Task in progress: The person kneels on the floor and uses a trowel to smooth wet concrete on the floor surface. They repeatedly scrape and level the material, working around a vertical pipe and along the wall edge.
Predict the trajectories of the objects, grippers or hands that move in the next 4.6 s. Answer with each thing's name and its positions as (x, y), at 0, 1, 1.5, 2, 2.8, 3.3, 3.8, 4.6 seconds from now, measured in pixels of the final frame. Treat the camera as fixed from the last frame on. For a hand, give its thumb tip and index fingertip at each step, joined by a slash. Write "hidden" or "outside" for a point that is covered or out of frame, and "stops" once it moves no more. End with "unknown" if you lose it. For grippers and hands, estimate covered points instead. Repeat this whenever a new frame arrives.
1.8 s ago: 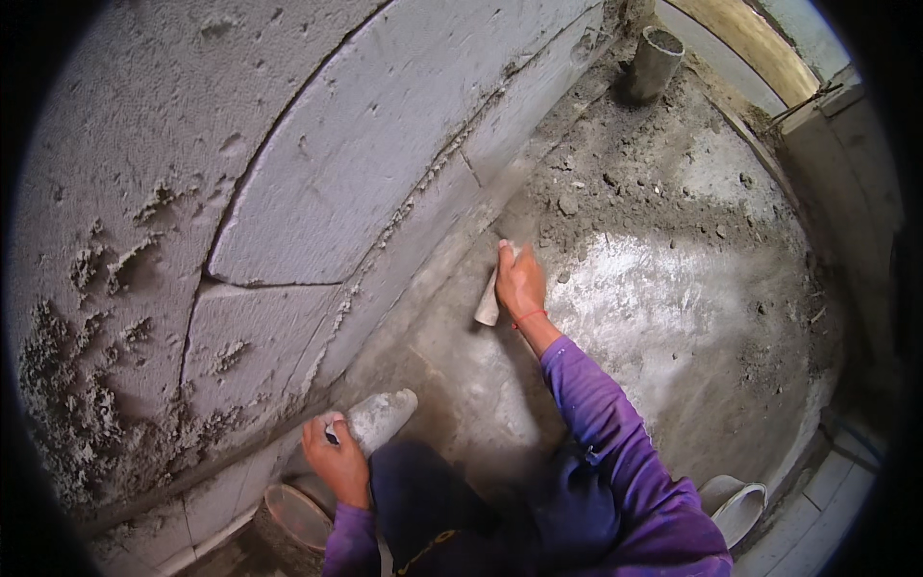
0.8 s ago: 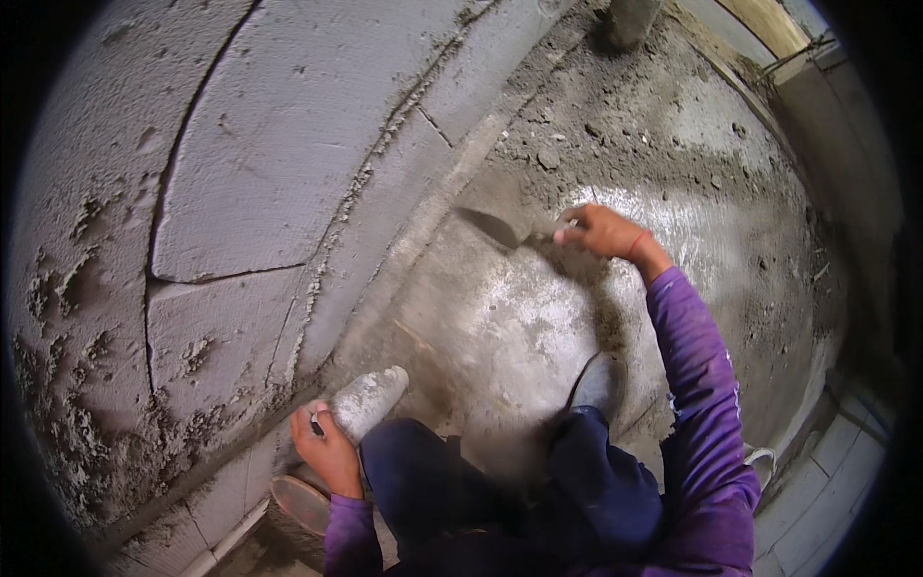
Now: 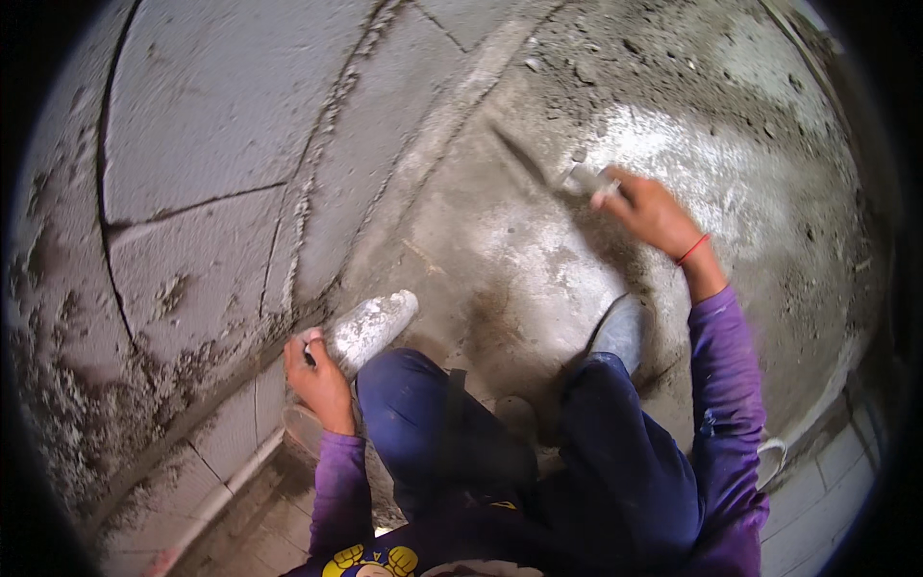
pointed steel trowel with wooden handle: (565, 182) (493, 236) (487, 263) (477, 238) (476, 249) (565, 147) (547, 105) (551, 74)
right hand: (595, 196)/(602, 182) (523, 243)/(533, 236) (520, 272)/(521, 258) (519, 248)/(499, 220) (506, 263)/(499, 239) (582, 177)/(589, 153) (549, 121)/(564, 116) (549, 87)/(564, 89)

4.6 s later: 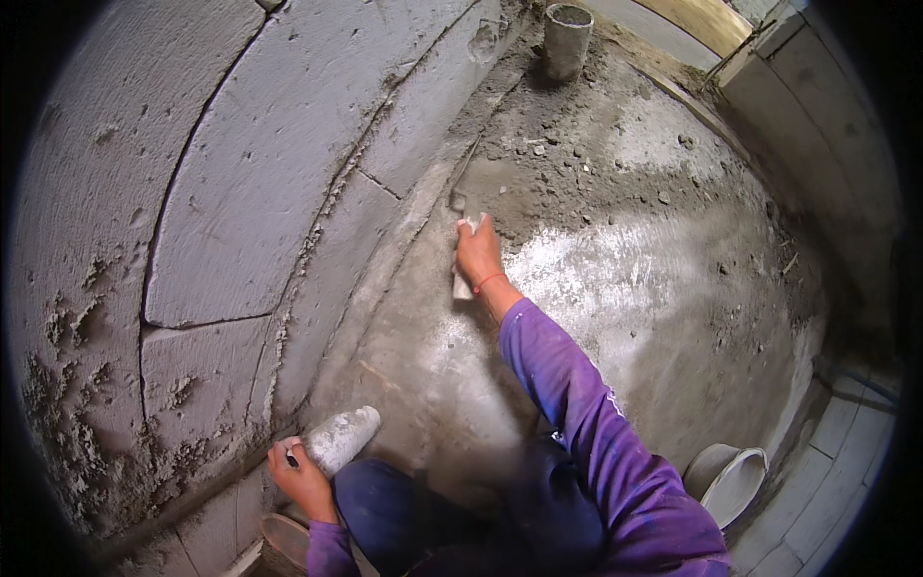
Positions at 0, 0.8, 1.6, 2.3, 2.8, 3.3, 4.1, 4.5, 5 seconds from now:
pointed steel trowel with wooden handle: (461, 211) (499, 175) (470, 255) (505, 296) (539, 303) (567, 279) (444, 196) (455, 161) (447, 150)
right hand: (460, 223)/(473, 221) (491, 181)/(489, 190) (489, 267)/(503, 261) (526, 314)/(535, 301) (560, 322)/(568, 307) (570, 296)/(584, 276) (444, 204)/(460, 199) (452, 166)/(469, 173) (434, 159)/(448, 168)

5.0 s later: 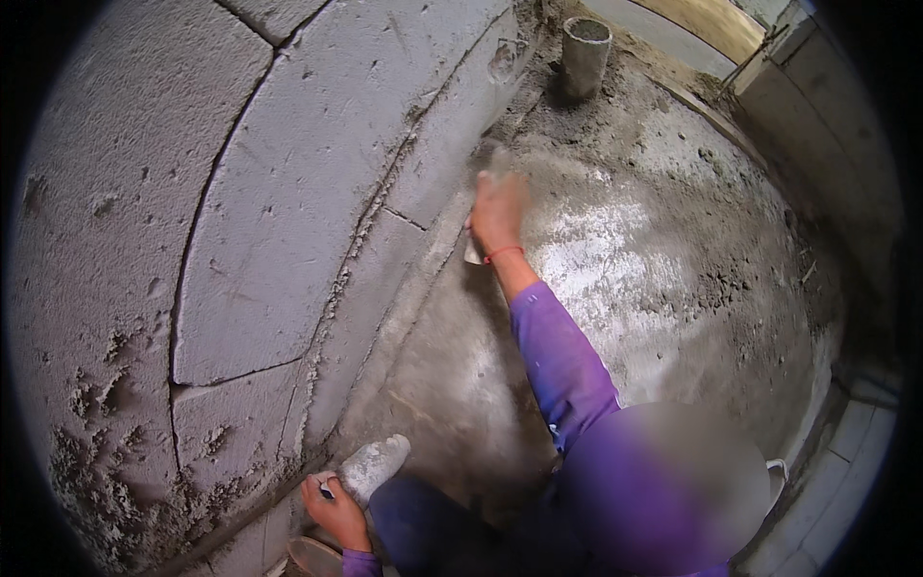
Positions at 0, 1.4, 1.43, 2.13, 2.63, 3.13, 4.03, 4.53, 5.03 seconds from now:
pointed steel trowel with wooden handle: (487, 167) (539, 191) (528, 193) (496, 228) (493, 238) (529, 221) (575, 267) (591, 330) (670, 343)
left hand: (330, 480)/(331, 484) (334, 484)/(335, 486) (332, 484)/(333, 486) (331, 478)/(333, 480) (333, 476)/(333, 478) (329, 476)/(329, 478) (326, 474)/(327, 475) (321, 468)/(322, 466) (324, 458)/(323, 453)
right hand: (475, 178)/(488, 186) (526, 206)/(547, 209) (515, 211)/(532, 217) (492, 238)/(499, 246) (503, 255)/(515, 253) (529, 233)/(544, 235) (591, 290)/(603, 288) (613, 363)/(618, 328) (683, 374)/(693, 347)

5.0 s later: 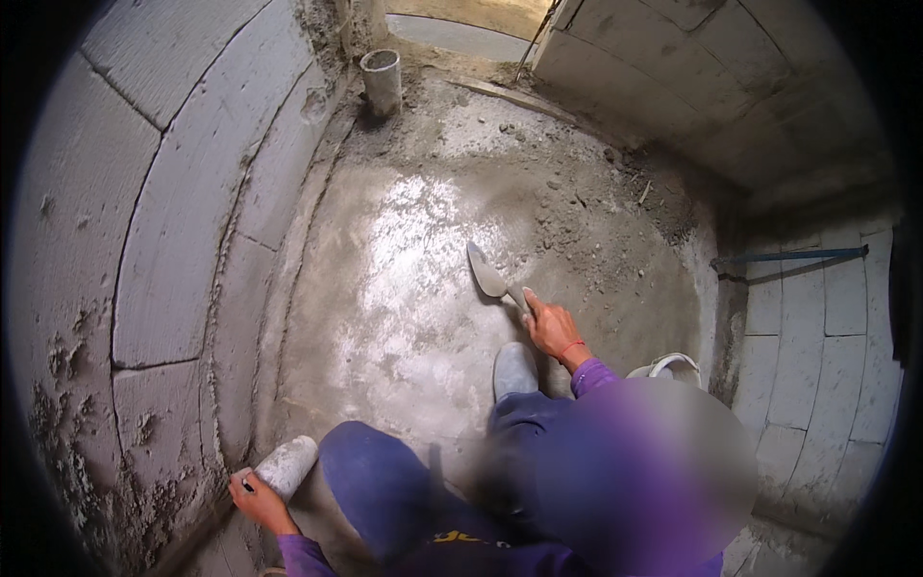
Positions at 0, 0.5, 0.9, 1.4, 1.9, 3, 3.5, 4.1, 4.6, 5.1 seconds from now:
pointed steel trowel with wooden handle: (506, 290) (600, 241) (604, 268) (588, 323) (615, 286) (356, 181) (314, 192) (317, 185) (319, 187) (329, 174)
left hand: (246, 473)/(245, 471) (234, 490)/(216, 498) (238, 483)/(218, 494) (236, 476)/(228, 487) (233, 485)/(234, 496) (341, 224)/(335, 238) (319, 240)/(308, 243) (323, 218)/(326, 240) (320, 216)/(332, 237) (331, 207)/(332, 228)
right hand: (529, 312)/(531, 287) (612, 265)/(620, 247) (619, 290)/(623, 272) (598, 337)/(608, 333) (621, 293)/(617, 305) (345, 203)/(356, 210) (303, 221)/(321, 221) (387, 186)/(386, 204) (386, 184)/(379, 203) (416, 160)/(403, 178)

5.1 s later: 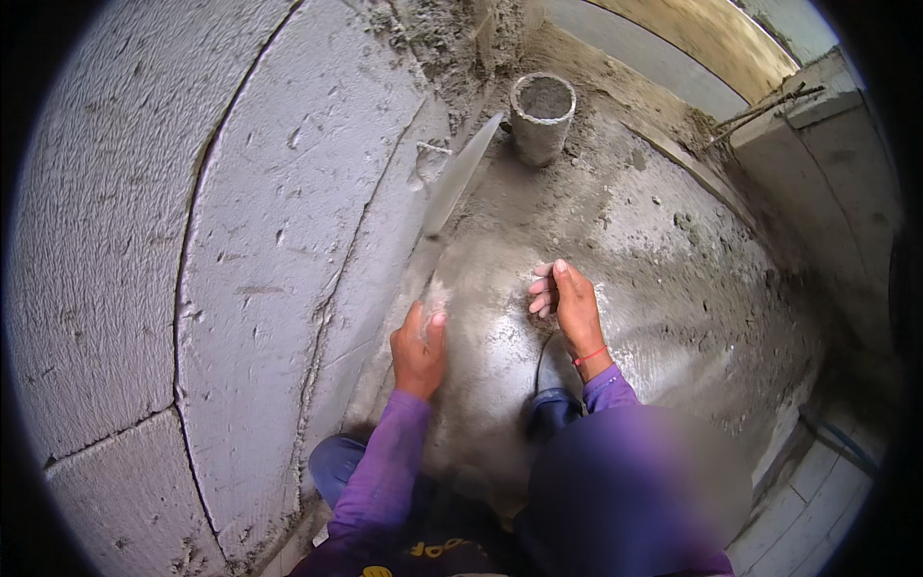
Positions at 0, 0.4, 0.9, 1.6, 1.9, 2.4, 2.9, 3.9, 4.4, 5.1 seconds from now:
pointed steel trowel with wooden handle: (437, 245) (422, 251) (443, 242) (432, 260) (445, 257) (450, 248) (475, 298) (446, 234) (458, 232) (460, 243)
left hand: (436, 306)/(435, 318) (417, 295)/(432, 326) (434, 313)/(428, 327) (432, 318)/(429, 331) (441, 313)/(434, 324) (438, 307)/(431, 318) (501, 375)/(515, 384) (348, 409)/(361, 400) (334, 409)/(360, 397) (318, 402)/(351, 390)
right hand: (557, 261)/(535, 273) (562, 255)/(537, 268) (548, 262)/(531, 272) (538, 266)/(523, 278) (544, 264)/(528, 277) (542, 264)/(527, 279) (484, 340)/(493, 323) (426, 251)/(444, 254) (443, 245)/(447, 248) (436, 261)/(433, 267)

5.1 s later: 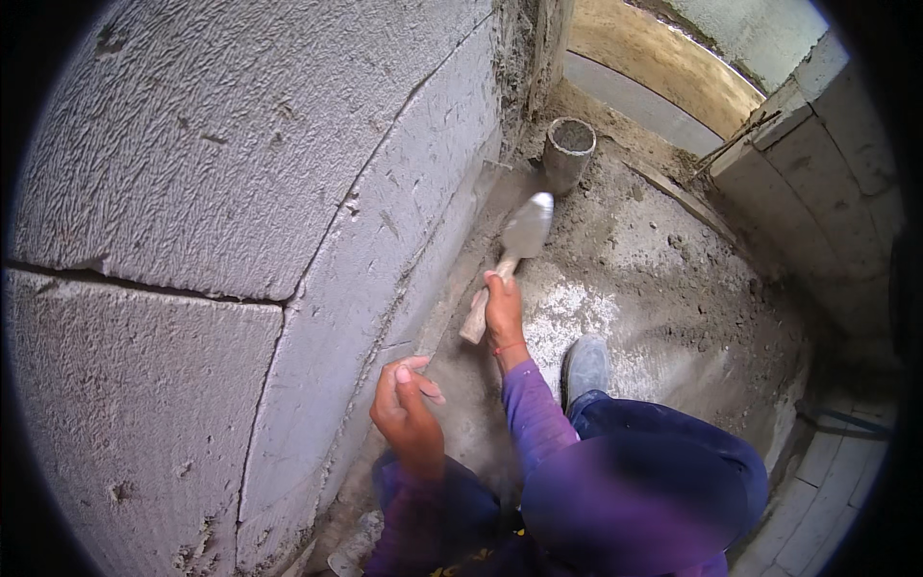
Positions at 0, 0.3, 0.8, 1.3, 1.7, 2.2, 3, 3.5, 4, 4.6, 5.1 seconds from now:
pointed steel trowel with wooden handle: (511, 258) (522, 256) (489, 261) (483, 273) (498, 279) (482, 311) (534, 271) (522, 257) (528, 261) (547, 273) (541, 258)
left hand: (403, 365)/(430, 361) (403, 366)/(432, 361) (407, 361)/(435, 356) (412, 350)/(439, 349) (424, 342)/(452, 341) (434, 290)/(459, 291) (460, 273)/(482, 280) (453, 271)/(474, 278) (462, 268)/(481, 275) (474, 265)/(496, 274) (492, 264)/(512, 274)
right hand: (489, 272)/(483, 279) (488, 273)/(485, 275) (485, 275)/(482, 281) (490, 294)/(493, 291) (497, 293)/(508, 296) (488, 321)/(486, 328) (525, 282)/(523, 291) (524, 265)/(519, 275) (532, 268)/(525, 281) (558, 279)/(555, 288) (551, 272)/(546, 283)

